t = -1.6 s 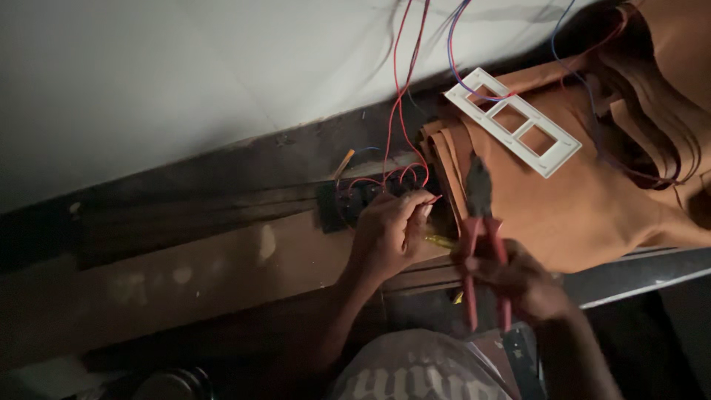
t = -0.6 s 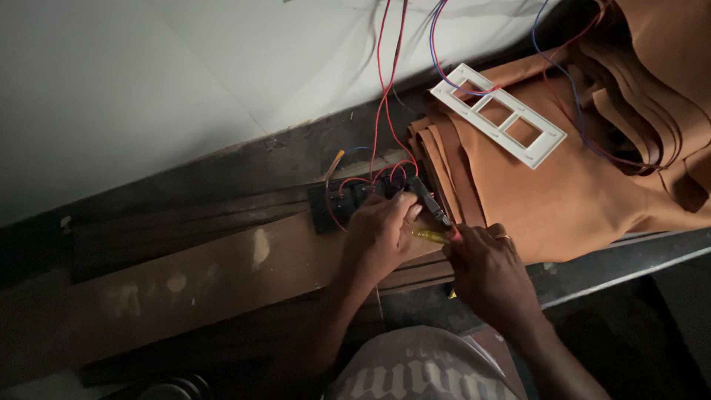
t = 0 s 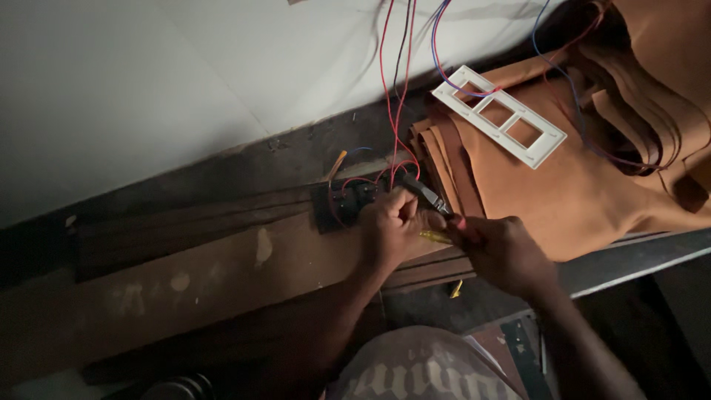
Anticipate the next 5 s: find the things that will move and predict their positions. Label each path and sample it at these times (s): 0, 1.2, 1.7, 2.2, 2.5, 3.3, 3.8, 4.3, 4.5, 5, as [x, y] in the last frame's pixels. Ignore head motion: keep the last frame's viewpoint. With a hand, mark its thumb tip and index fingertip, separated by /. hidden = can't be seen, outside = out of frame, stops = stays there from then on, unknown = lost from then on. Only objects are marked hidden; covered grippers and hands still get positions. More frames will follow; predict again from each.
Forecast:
red-handled pliers: [453, 219] [491, 186] stops
yellow screwdriver: [431, 236] [431, 236] [431, 236] [431, 236] [431, 236] [431, 236] [431, 236] [431, 236] [423, 236] [410, 237]
long red wire: [397, 122] [361, 123] [325, 122] [364, 127] [369, 125] [382, 124] [384, 126] [393, 130] [392, 134] [393, 140]
left hand: [424, 214]/[414, 213] [365, 195]/[375, 185] [321, 174]/[321, 163] [380, 194]/[385, 188] [381, 199]/[388, 192] [387, 205]/[400, 206] [389, 210]/[402, 212] [399, 228]/[405, 233] [407, 236]/[411, 236] [407, 257]/[402, 251]
right hand: [453, 235]/[455, 236] [474, 203]/[496, 174] [353, 210]/[351, 197] [381, 218]/[380, 208] [382, 219]/[383, 211] [391, 224]/[390, 207] [459, 192]/[438, 173] [422, 231]/[412, 215] [428, 242]/[416, 233] [420, 259]/[413, 261]

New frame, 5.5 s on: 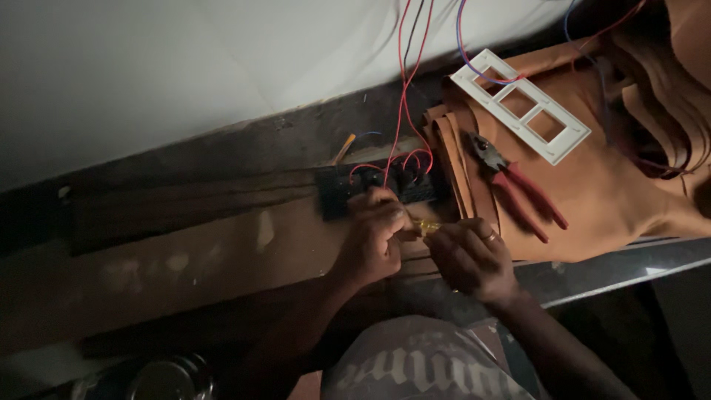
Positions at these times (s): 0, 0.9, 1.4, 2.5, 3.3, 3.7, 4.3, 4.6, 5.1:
long red wire: [400, 118] [406, 120] [401, 117] [403, 113] [405, 113] [415, 111] [401, 114] [398, 114] [381, 115]
left hand: [388, 231]/[405, 229] [401, 235]/[418, 235] [411, 235]/[421, 235] [412, 226]/[420, 227] [417, 230]/[420, 233] [415, 237]/[423, 239] [400, 233]/[413, 238] [397, 239]/[407, 229] [386, 226]/[390, 222]
right hand: [436, 242]/[431, 235] [446, 248]/[440, 238] [437, 247]/[437, 244] [448, 241]/[447, 232] [437, 240]/[437, 243] [445, 244]/[447, 235] [434, 239]/[434, 232] [425, 245]/[429, 232] [406, 228]/[409, 229]

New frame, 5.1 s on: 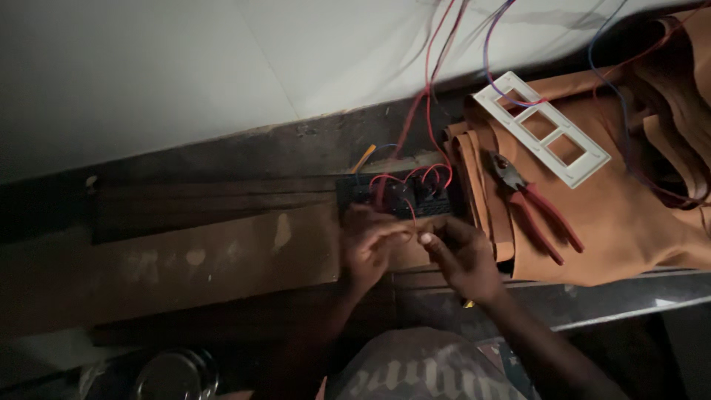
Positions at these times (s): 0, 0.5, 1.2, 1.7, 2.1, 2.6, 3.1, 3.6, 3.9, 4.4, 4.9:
yellow screwdriver: [437, 234] [441, 232] [455, 241] [454, 206] [457, 203] [475, 207] [480, 213] [484, 207] [487, 207] [490, 204] [471, 208]
black switch module: [394, 197] [394, 197] [398, 199] [412, 193] [416, 192] [423, 194] stops
long red wire: [408, 124] [390, 121] [415, 108] stops
left hand: [402, 234]/[406, 229] [358, 189]/[358, 187] [367, 196]/[340, 194] [389, 186]/[376, 172] [396, 193]/[360, 164] [406, 210]/[373, 164] [407, 207]/[381, 168] [406, 212]/[393, 171] stops
right hand: [420, 237]/[423, 239] [449, 250]/[449, 246] [450, 247]/[458, 227] [447, 214]/[453, 200] [462, 209]/[465, 207] [463, 207]/[460, 194] [466, 225]/[457, 205] [482, 221]/[482, 200] [486, 217]/[484, 198] [484, 211]/[478, 193] [485, 214]/[486, 211]

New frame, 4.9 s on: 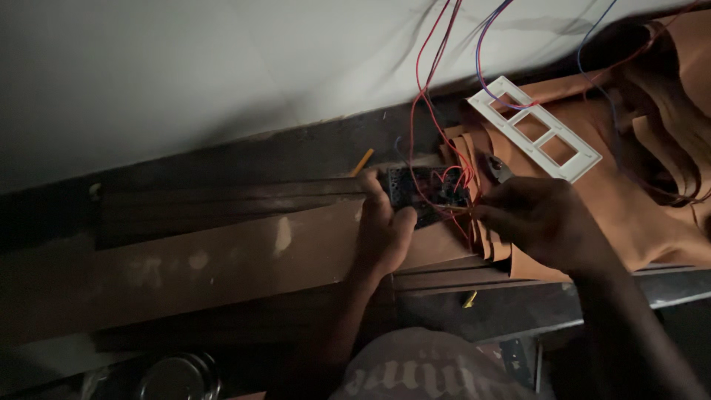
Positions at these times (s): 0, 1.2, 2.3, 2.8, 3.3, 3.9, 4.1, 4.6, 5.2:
yellow screwdriver: [467, 209] [504, 208] [463, 248] [428, 201] [425, 214] [422, 212] [430, 207] [432, 200] [418, 207]
black switch module: [423, 194] [427, 195] [403, 192] [392, 195] [389, 193] [383, 196] [386, 195] [394, 190] [395, 188]
long red wire: [412, 112] [412, 112] [470, 117] [426, 112] [426, 119] [419, 117] [431, 119] [420, 125] [445, 116]
left hand: [406, 211]/[387, 174] [405, 209]/[384, 167] [379, 198]/[340, 165] [377, 199]/[339, 171] [373, 197]/[354, 168] [367, 196]/[337, 177] [373, 199]/[343, 165] [397, 207]/[388, 197] [389, 198]/[382, 199]
right hand: [480, 215]/[481, 211] [494, 212]/[478, 215] [469, 242]/[446, 221] [426, 200]/[416, 194] [425, 212]/[406, 191] [424, 211]/[414, 193] [422, 214]/[409, 203] [427, 214]/[404, 199] [402, 204]/[406, 201]

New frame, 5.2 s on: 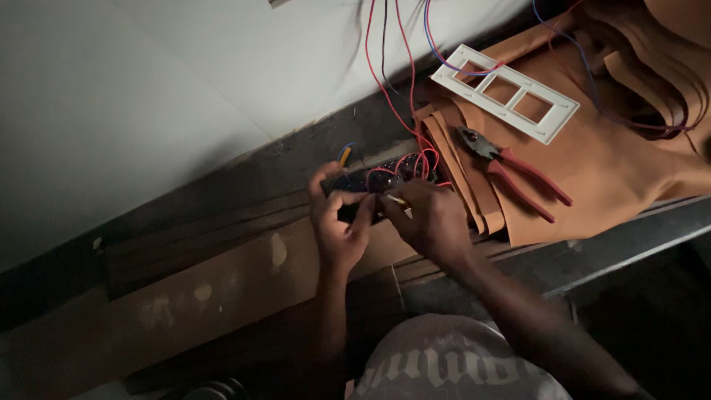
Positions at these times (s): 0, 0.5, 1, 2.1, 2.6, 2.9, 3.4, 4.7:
yellow screwdriver: [400, 201] [417, 189] [402, 185] [407, 185] [408, 188] [434, 194] [436, 201] [442, 203]
black switch module: [375, 187] [380, 196] [375, 199] [380, 195] [384, 193] [398, 191] stops
long red wire: [412, 103] [414, 112] [408, 112] [406, 116] [411, 115] [396, 121] stops
left hand: [371, 197]/[364, 200] [357, 195]/[362, 188] [356, 206]/[343, 179] [367, 204]/[360, 172] [373, 202]/[368, 177] [379, 201]/[372, 179] [385, 205]/[385, 184] [388, 205]/[383, 174]
right hand: [384, 202]/[388, 197] [397, 201]/[396, 194] [390, 202]/[388, 198] [390, 203]/[388, 197] [391, 204]/[392, 196] [445, 221]/[423, 194] [432, 219]/[433, 196] [435, 218]/[435, 197]

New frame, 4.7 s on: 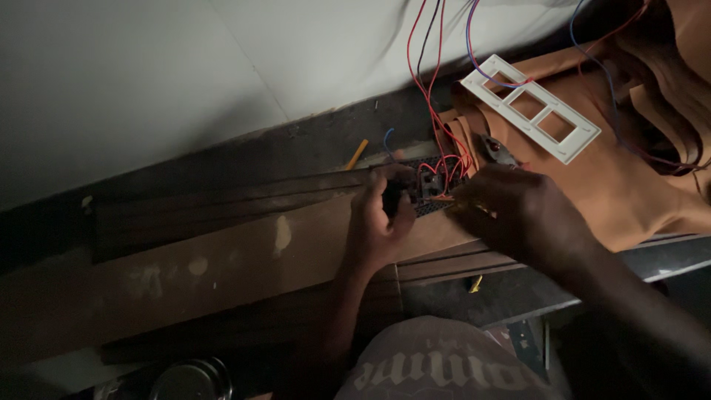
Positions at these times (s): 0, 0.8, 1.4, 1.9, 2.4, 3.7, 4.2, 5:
left hand: [408, 200]/[406, 169] [407, 204]/[414, 179] [395, 204]/[406, 166] [402, 205]/[409, 170] [403, 205]/[415, 167] [400, 206]/[401, 166] [397, 204]/[401, 162] [379, 207]/[382, 182]
right hand: [458, 217]/[460, 196] [473, 214]/[468, 197] [475, 220]/[468, 197] [473, 212]/[467, 201] [474, 216]/[453, 204] [466, 216]/[447, 216] [478, 219]/[453, 203] [445, 221]/[433, 209]

